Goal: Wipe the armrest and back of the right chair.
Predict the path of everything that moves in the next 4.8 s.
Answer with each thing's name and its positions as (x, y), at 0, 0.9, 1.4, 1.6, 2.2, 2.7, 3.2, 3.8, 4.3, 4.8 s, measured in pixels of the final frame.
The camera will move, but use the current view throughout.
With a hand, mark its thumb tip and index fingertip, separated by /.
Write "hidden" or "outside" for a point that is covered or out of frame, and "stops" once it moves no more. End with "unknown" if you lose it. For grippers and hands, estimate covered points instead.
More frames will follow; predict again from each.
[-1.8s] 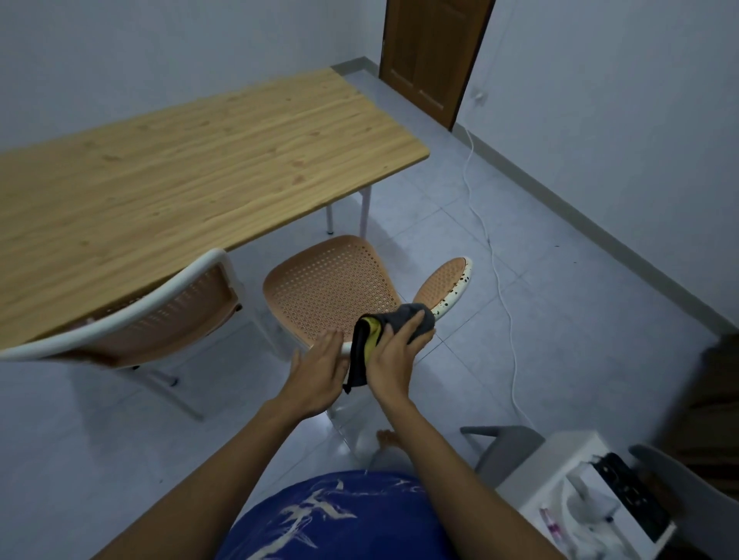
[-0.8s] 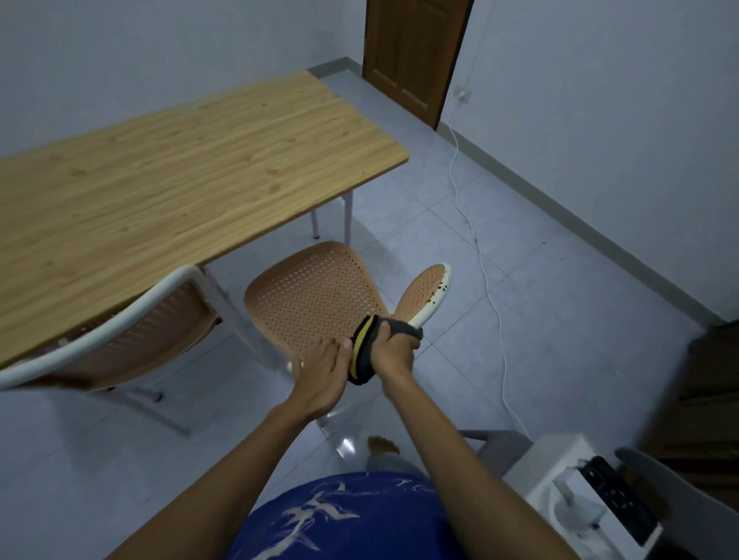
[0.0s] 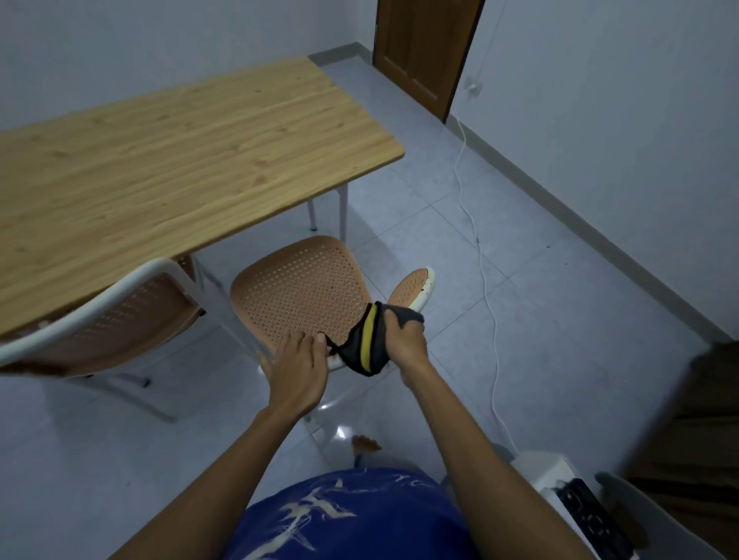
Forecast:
dark gray and yellow rag: (374, 335) (402, 303) (406, 299) (411, 296) (417, 274) (415, 276) (414, 302) (410, 293) (404, 307) (392, 320)
left hand: (317, 333)/(324, 357) (351, 313)/(344, 334) (354, 313)/(343, 328) (353, 314)/(338, 324) (347, 320)/(332, 322) (346, 322)/(335, 329) (344, 322)/(334, 330) (342, 320)/(334, 330) (317, 336)/(295, 334) (288, 359)/(269, 355)
right hand: (388, 311)/(395, 320) (407, 283)/(428, 264) (413, 283)/(420, 270) (415, 272)/(415, 273) (411, 268)/(405, 269) (409, 271)/(399, 272) (406, 292)/(422, 264) (405, 299)/(402, 283) (396, 319)/(392, 302) (390, 350)/(367, 327)

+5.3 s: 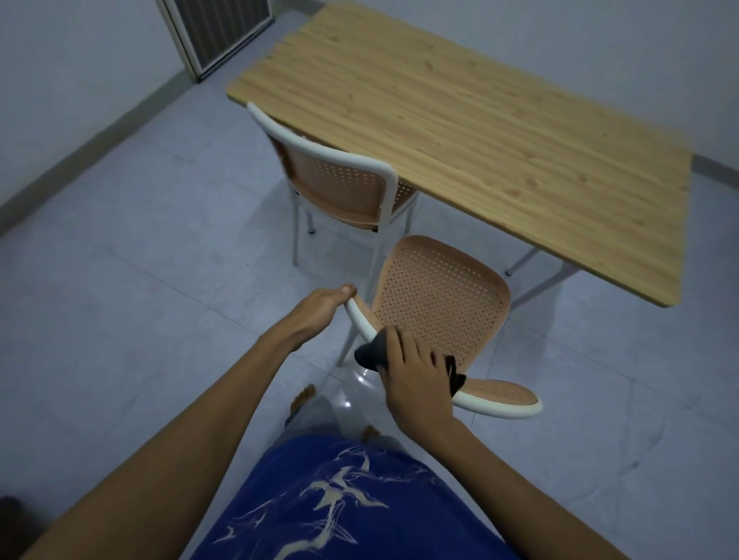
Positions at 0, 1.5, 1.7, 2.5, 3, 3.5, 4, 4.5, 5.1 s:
dark gray and yellow rag: (398, 360) (408, 352) (393, 351) (460, 386) (476, 402) (495, 399) (521, 391) (525, 387) (512, 393)
left hand: (354, 285)/(355, 290) (376, 292)/(373, 285) (383, 299)/(372, 296) (392, 296)/(390, 312) (393, 297)/(390, 314) (433, 335)/(419, 350) stops
right hand: (381, 366)/(394, 331) (400, 336)/(408, 353) (382, 308)/(371, 316) (446, 359)/(446, 369) (460, 368)/(452, 369) (478, 371)/(474, 373) (510, 374)/(506, 390) (526, 378)/(514, 376) (527, 380)/(510, 382)

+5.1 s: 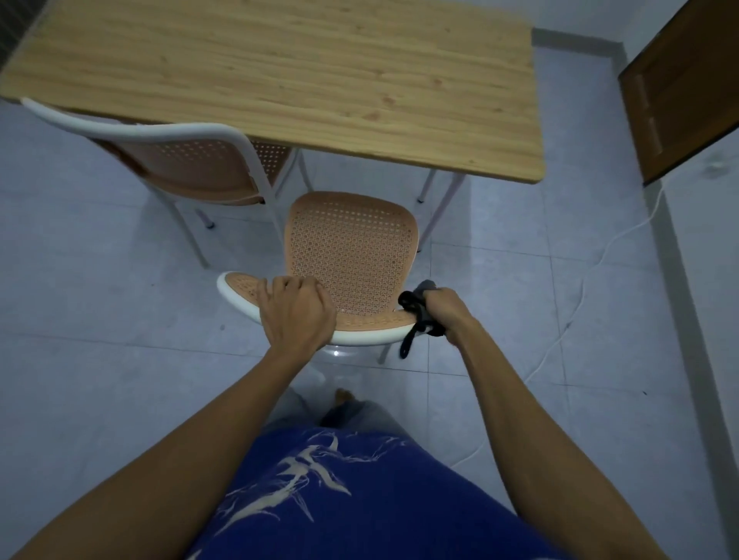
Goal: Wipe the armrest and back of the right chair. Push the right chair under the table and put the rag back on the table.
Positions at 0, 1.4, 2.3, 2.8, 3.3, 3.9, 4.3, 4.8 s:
dark gray and yellow rag: (419, 312) (266, 300) (347, 331) (357, 313) (366, 223) (370, 178) (370, 172) (373, 162)
tan perforated chair with white frame: (350, 263) (350, 263) (350, 263) (344, 257) (349, 217) (348, 196) (347, 190) (344, 180)
left hand: (318, 288)/(314, 305) (214, 277)/(221, 269) (243, 336)/(275, 307) (292, 319)/(298, 295) (308, 217)/(317, 198) (315, 175)/(324, 159) (317, 169)/(325, 149) (320, 166)/(324, 148)
right hand: (426, 295)/(416, 302) (243, 321)/(248, 286) (355, 359)/(355, 323) (360, 339)/(354, 306) (377, 236)/(366, 218) (376, 184)/(367, 171) (375, 178)/(367, 162) (372, 173)/(361, 153)

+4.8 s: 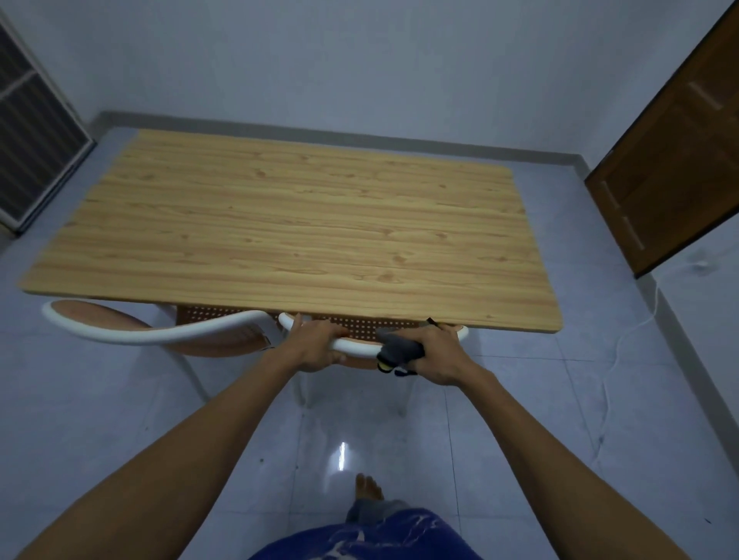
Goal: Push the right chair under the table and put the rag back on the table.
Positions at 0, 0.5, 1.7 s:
dark gray and yellow rag: (401, 350) (356, 288) (284, 269)
tan perforated chair with white frame: (363, 342) (383, 343) (383, 343)
left hand: (346, 355)/(347, 329) (340, 291)/(337, 286) (261, 285)/(272, 273)
right hand: (401, 362)/(387, 339) (354, 269)/(355, 272) (294, 290)/(291, 271)

